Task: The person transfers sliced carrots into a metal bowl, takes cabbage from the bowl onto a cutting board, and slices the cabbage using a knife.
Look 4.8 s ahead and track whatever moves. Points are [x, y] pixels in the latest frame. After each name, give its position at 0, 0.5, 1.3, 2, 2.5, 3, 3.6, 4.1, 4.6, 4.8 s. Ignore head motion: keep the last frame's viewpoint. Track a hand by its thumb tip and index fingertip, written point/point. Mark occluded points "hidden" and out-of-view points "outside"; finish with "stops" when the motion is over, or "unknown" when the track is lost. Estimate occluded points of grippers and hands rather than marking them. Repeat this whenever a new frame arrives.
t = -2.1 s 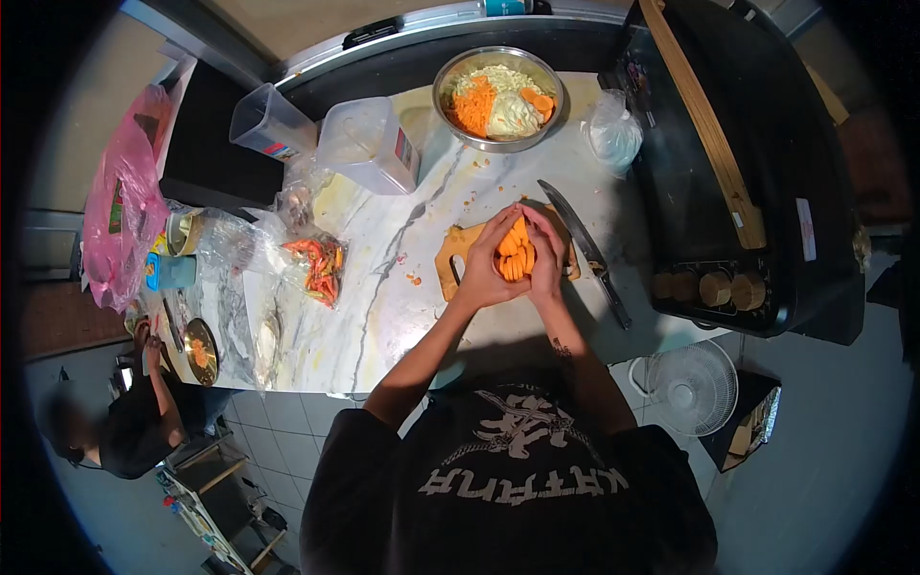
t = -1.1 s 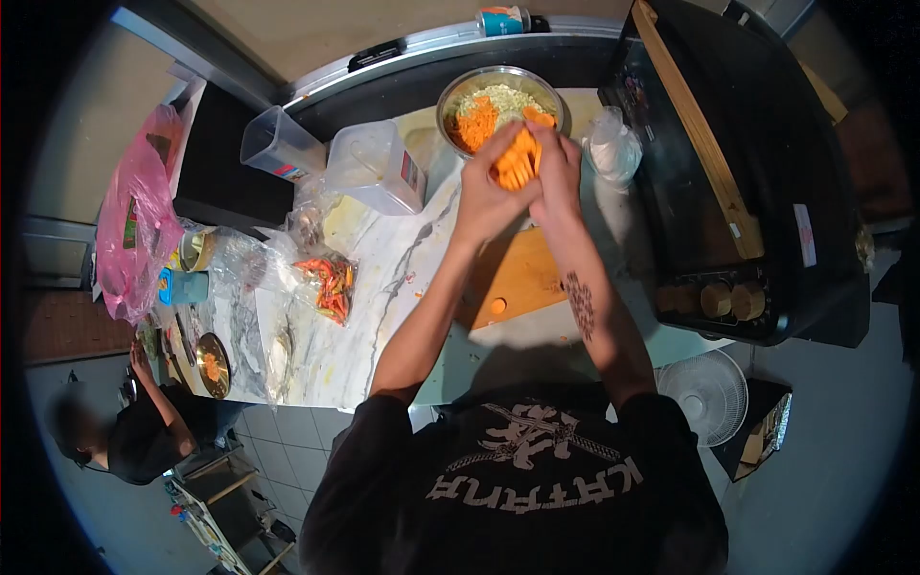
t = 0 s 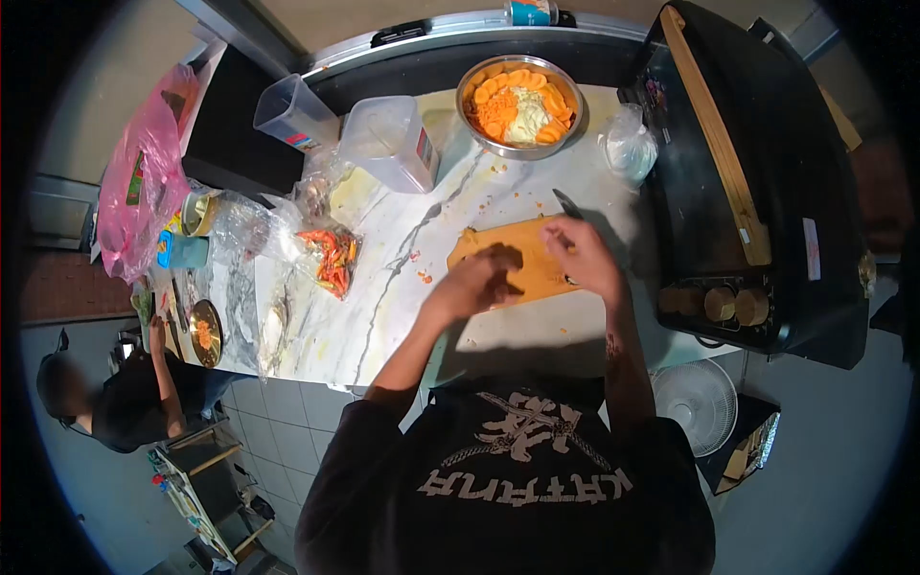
single round carrot slice: [504, 285] [505, 280] [494, 117] hidden hidden hidden hidden hidden hidden hidden
kitchen knife: [566, 206] [566, 206] [593, 247] [598, 254] [586, 274] [556, 262] [557, 262] [515, 271] [496, 269] [557, 245]
left hand: [511, 294]/[512, 272] [504, 281]/[507, 273] [511, 118]/[506, 107] [466, 273]/[455, 251] [478, 284]/[450, 237] [468, 241]/[470, 232] [454, 217]/[454, 204] [456, 259]/[451, 243] [467, 286]/[458, 278] [466, 288]/[458, 277]
right hand: [546, 231]/[543, 232] [542, 280]/[541, 275] [589, 271]/[587, 271] [608, 301]/[619, 276] [595, 309]/[605, 304] [574, 305]/[585, 311] [575, 312]/[584, 320] [538, 313]/[553, 317] [520, 306]/[530, 306] [565, 284]/[573, 293]

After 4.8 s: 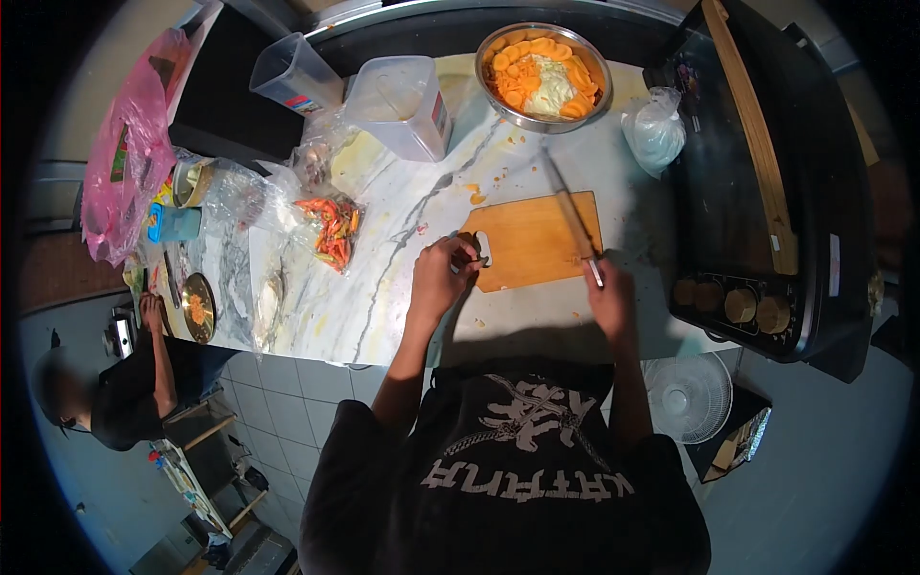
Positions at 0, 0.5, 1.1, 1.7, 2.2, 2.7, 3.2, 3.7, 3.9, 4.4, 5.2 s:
kitchen knife: [576, 226] [555, 241] [555, 240] [545, 227] [525, 230] [527, 224] [514, 221] [488, 215] [506, 231] stops
wooden cutting board: [532, 240] [532, 241] [520, 244] [517, 246] [502, 252] stops
left hand: [477, 265]/[470, 254] [474, 262]/[469, 253] [458, 243]/[451, 217] [452, 256]/[455, 225] [414, 234]/[420, 228] [364, 258]/[379, 269] [352, 291]/[364, 293] [304, 317]/[316, 313] [278, 310]/[291, 307] [244, 311]/[251, 284] [293, 218]/[297, 213]
right hand: [582, 267]/[588, 277] [571, 285]/[581, 286] [578, 286]/[588, 290] [565, 273]/[577, 271] [556, 271]/[565, 262] [557, 273]/[565, 264] [543, 269]/[552, 263] [478, 254]/[488, 246] [421, 272]/[429, 263] [384, 292]/[386, 282] [434, 271]/[437, 265]

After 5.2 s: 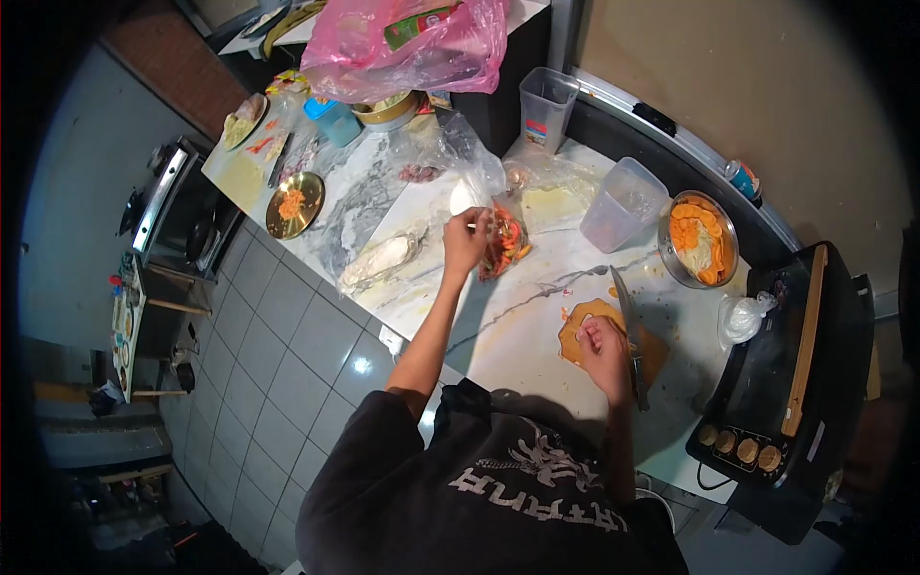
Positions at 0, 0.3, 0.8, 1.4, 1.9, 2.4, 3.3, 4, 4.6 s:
kitchen knife: [632, 332] [632, 332] [632, 332] [632, 321] [632, 321] [633, 318] [664, 261] stops
wide clear plastic container: [624, 206] [624, 206] [624, 206] [624, 206] [624, 206] [624, 206] [624, 201] [621, 229] [619, 172]
narrow clear plastic container: [546, 109] [546, 109] [546, 109] [546, 109] [546, 109] [546, 109] [547, 105] [554, 140] [551, 105]
clear bag of red chilies: [502, 241] [507, 223] [445, 224] stops
small plastic bag with white contents: [469, 197] [469, 197] [469, 197] [469, 197] [472, 190] [492, 195] hidden [468, 190] [468, 190]
left hand: [487, 212]/[486, 210] [480, 196]/[484, 200] [417, 209]/[400, 194] [501, 232]/[501, 203] [478, 180]/[468, 168] [522, 207]/[510, 172] [568, 110]/[559, 105] [572, 165]/[569, 163] [569, 127]/[563, 117]
right hand: [581, 330]/[585, 328] [578, 333]/[582, 328] [571, 326]/[575, 322] [638, 345]/[643, 347] [637, 351]/[642, 354] [639, 347]/[642, 350] [646, 219]/[638, 236] [636, 253]/[631, 259] [643, 185]/[636, 196]

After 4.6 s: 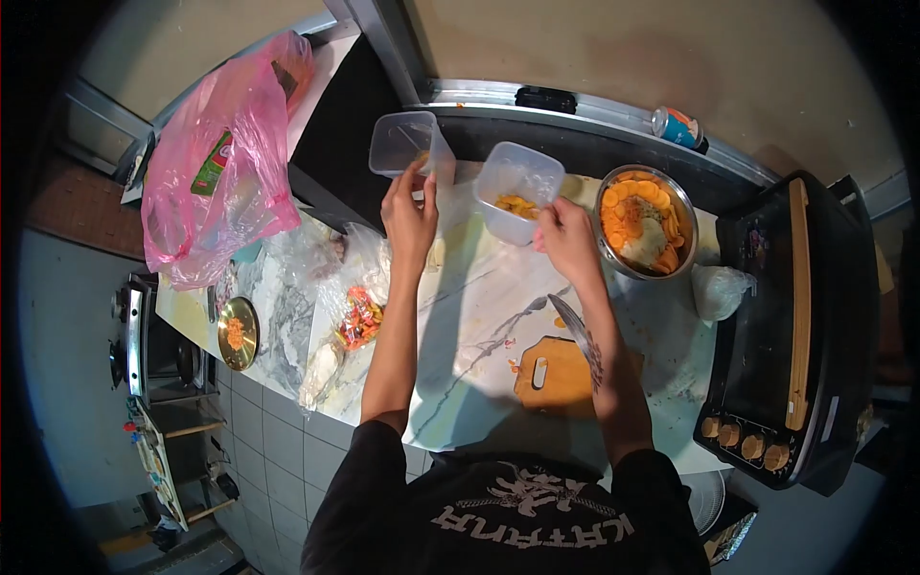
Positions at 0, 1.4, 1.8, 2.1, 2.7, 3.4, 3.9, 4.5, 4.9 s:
kitchen knife: [579, 335] [618, 396] [644, 418] [634, 416] [649, 418] [660, 411] [657, 396] stops
left hand: [433, 175]/[424, 163] [544, 410]/[548, 381] [550, 411]/[543, 378] [566, 406]/[560, 376] [591, 392]/[590, 382] [588, 387]/[595, 363] [585, 390]/[589, 358] [590, 383]/[587, 374] [598, 399]/[590, 404]
right hand: [545, 204]/[543, 219] [607, 398]/[619, 388] [628, 429]/[636, 430] [618, 429]/[628, 425] [630, 432]/[641, 428] [642, 426]/[650, 423] [636, 405]/[649, 399] [641, 411]/[655, 404] [649, 421]/[658, 420]

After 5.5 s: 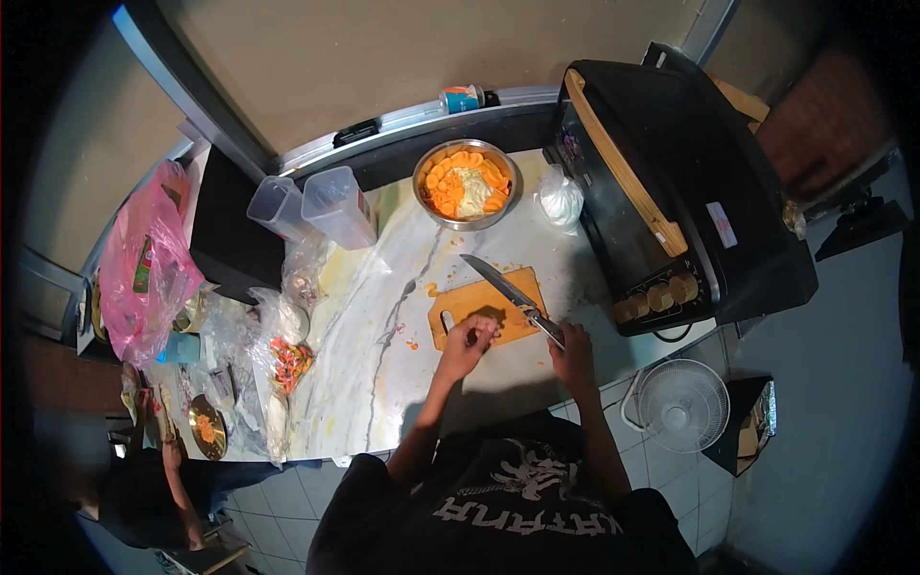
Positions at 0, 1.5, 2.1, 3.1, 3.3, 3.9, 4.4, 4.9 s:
cabbage wedge: [474, 194] [477, 193] [475, 199] [479, 196] [473, 193] [458, 169] stops
left hand: [492, 324]/[496, 329] [472, 217]/[488, 184] [469, 206]/[476, 178] [481, 214]/[481, 194] [475, 191]/[477, 175] [445, 166]/[449, 162] [442, 164]/[446, 153] [476, 183]/[448, 163]

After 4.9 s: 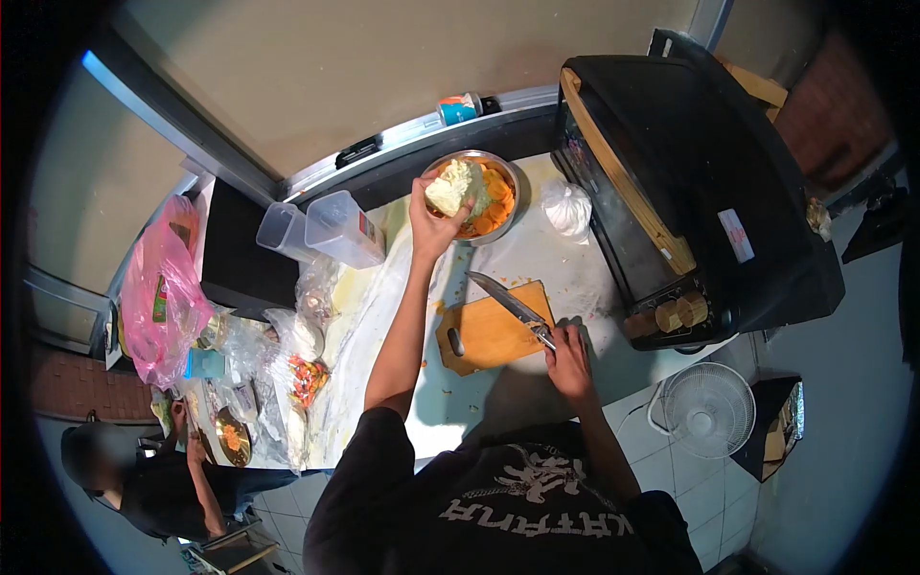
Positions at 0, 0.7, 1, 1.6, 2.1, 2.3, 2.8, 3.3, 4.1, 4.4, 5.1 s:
kitchen knife: [519, 309] [522, 317] [524, 326] [520, 321] [520, 320] [516, 319] [471, 307] stops
cabbage wedge: [456, 190] [462, 237] [471, 312] [497, 339] [488, 334] [488, 334] [482, 334] [478, 334] [481, 333] [484, 334] [483, 323]
left hand: [471, 201]/[440, 183] [480, 255]/[435, 234] [487, 328]/[452, 306] [510, 364]/[494, 340] [496, 349]/[476, 315] [495, 344]/[476, 313] [480, 355]/[472, 332] [472, 349]/[461, 326] [487, 360]/[464, 321] [486, 360]/[472, 322] [485, 346]/[456, 307]
right hand: [552, 349]/[556, 334] [548, 350]/[553, 336] [545, 354]/[551, 346] [545, 350]/[552, 337] [545, 346]/[552, 337] [542, 345]/[548, 330] [500, 362]/[503, 338] [492, 342]/[495, 333] [498, 326]/[501, 325] [499, 318]/[503, 316] [508, 294]/[509, 287]

